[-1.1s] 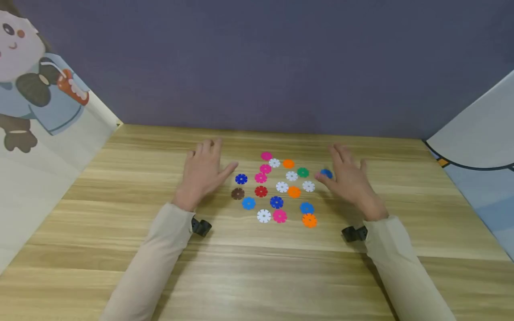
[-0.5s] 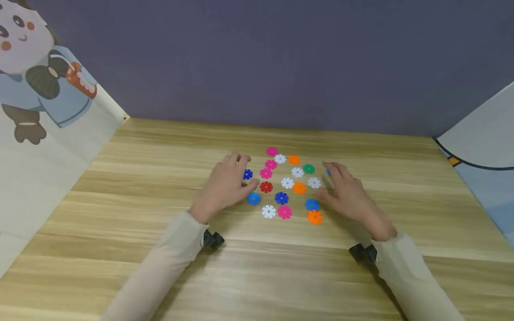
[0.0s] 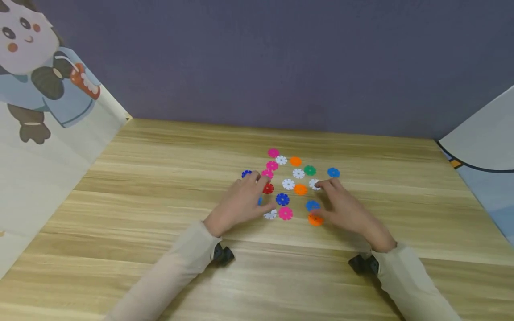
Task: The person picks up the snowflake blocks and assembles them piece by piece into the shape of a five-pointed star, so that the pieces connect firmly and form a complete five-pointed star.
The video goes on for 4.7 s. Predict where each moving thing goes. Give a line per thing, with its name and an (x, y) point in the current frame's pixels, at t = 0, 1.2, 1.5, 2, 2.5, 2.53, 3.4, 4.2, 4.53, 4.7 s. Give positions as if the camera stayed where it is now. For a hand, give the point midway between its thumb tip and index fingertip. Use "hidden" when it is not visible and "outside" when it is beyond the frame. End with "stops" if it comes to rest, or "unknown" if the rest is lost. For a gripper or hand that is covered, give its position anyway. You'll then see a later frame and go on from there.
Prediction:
white snowflake block: (271, 214) (269, 197) (267, 187) (271, 181) (273, 179) (273, 179) (275, 184) (276, 183) (271, 177) (271, 176)
orange snowflake block: (316, 219) (312, 201) (304, 190) (294, 181) (286, 178) (286, 178) (285, 182) (286, 178) (277, 170) (276, 170)
left hand: (275, 197) (275, 199) (274, 188) (274, 178) (275, 176) (275, 176) (277, 181) (277, 181) (272, 174) (271, 173)
right hand: (317, 200) (314, 202) (308, 191) (298, 181) (291, 179) (291, 179) (288, 183) (290, 178) (290, 191) (287, 200)

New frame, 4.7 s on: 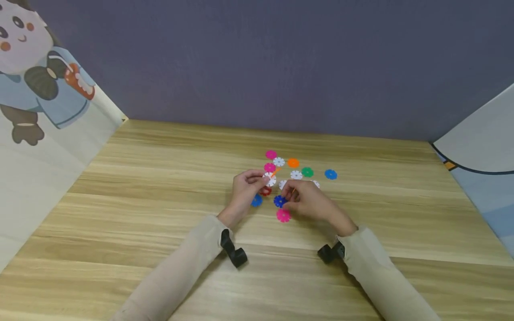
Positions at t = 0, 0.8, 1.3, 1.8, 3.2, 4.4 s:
pink snowflake block: (284, 216) (283, 214) (284, 212) (287, 209) (281, 182) (275, 179)
right hand: (286, 204) (284, 216) (287, 215) (290, 208) (286, 183) (285, 180)

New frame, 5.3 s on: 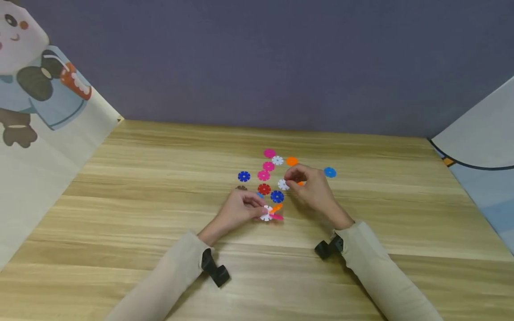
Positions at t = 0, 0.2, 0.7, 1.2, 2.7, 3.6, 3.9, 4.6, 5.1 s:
left hand: (268, 212) (268, 215) (270, 216) (259, 195) (258, 198) (265, 185) stops
right hand: (288, 181) (287, 181) (289, 180) (290, 178) (287, 193) (283, 183) (280, 184) (278, 182) (276, 186)

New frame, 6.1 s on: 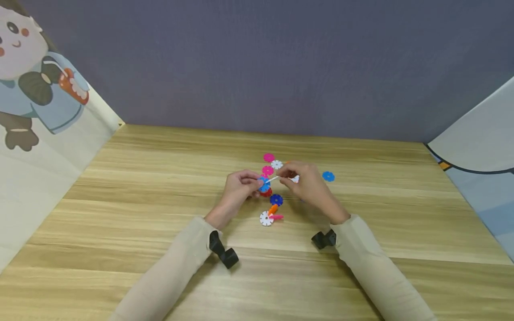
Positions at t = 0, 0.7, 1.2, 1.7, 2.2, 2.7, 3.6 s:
white snowflake block: (272, 179) (269, 174) (265, 176) (267, 170) stops
dark blue snowflake block: (276, 200) (276, 200) (272, 201) (278, 195) (281, 176) (277, 178) (275, 179)
right hand: (280, 178) (278, 193) (274, 203) (281, 195) (284, 177) (281, 178) (278, 178)

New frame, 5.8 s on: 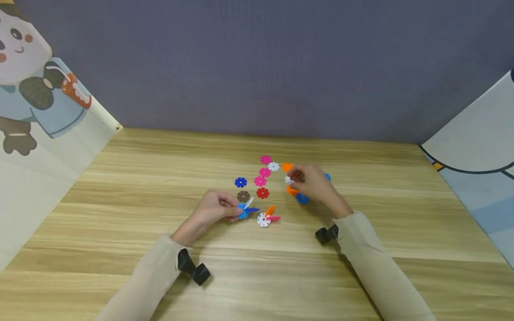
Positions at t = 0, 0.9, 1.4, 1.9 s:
left hand: (241, 212) (240, 221) (234, 203) (244, 194)

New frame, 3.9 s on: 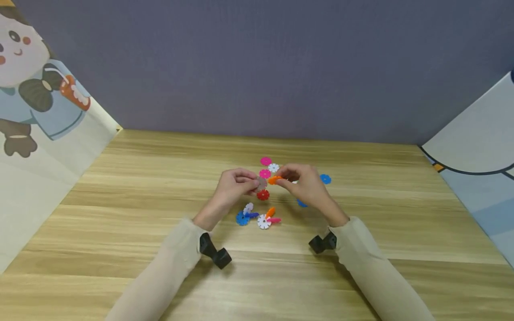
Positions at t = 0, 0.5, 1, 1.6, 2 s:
orange snowflake block: (275, 179) (270, 181) (269, 184) (268, 178) (261, 172)
right hand: (278, 180) (272, 182) (271, 184) (285, 176) (297, 176)

